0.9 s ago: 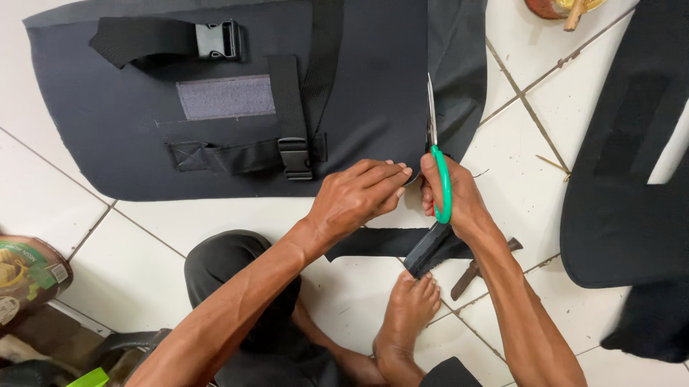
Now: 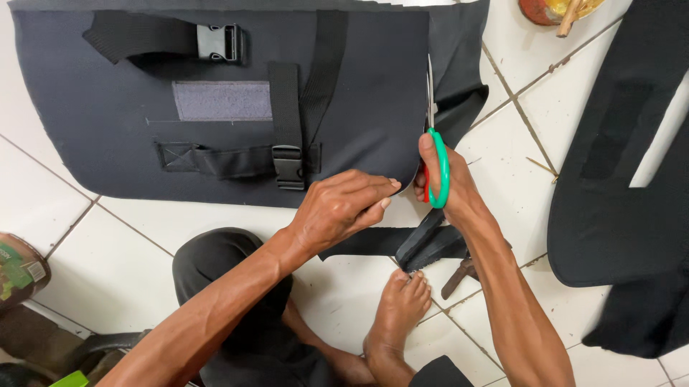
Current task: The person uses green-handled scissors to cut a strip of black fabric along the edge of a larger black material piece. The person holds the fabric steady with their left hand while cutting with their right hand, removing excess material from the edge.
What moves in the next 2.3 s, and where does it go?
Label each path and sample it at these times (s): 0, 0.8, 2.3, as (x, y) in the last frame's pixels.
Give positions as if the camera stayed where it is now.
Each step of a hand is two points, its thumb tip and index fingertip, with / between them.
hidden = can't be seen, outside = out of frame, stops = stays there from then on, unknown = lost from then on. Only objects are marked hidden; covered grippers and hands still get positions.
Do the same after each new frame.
green and red handled scissors: (433, 134) (432, 122) (501, 230)
black fabric panel with straps and buckles: (237, 105) (232, 111) (206, 98)
black fabric offcut strip: (461, 91) (461, 91) (508, 147)
left hand: (391, 203)/(396, 197) (386, 217)/(392, 210) (354, 227)/(356, 218)
right hand: (424, 141)/(418, 175) (419, 126)/(415, 163) (474, 248)/(494, 248)

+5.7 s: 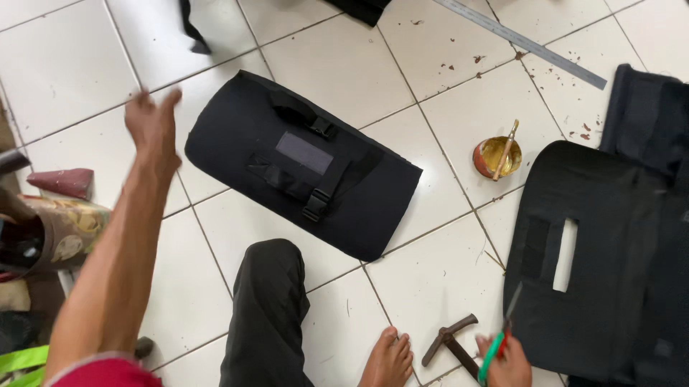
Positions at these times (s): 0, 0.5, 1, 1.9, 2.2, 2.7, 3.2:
green and red handled scissors: (503, 333) (432, 187) (437, 199) (440, 311) (411, 300) (443, 152) (407, 129)
black fabric panel with straps and buckles: (304, 163) (304, 163) (312, 158) (372, 164) stops
black fabric offcut strip: (194, 30) outside hidden hidden hidden hidden hidden
left hand: (200, 97)/(172, 104) (262, 192)/(245, 205) (281, 197)/(273, 165) (369, 241)/(392, 212) (379, 228)/(399, 221) (379, 263)/(389, 246) (381, 270)/(389, 251)
right hand: (439, 323)/(449, 314) (416, 197)/(423, 206) (418, 209)/(424, 216) (428, 319)/(427, 325) (402, 308)/(409, 326) (441, 168)/(451, 159) (388, 124)/(395, 123)

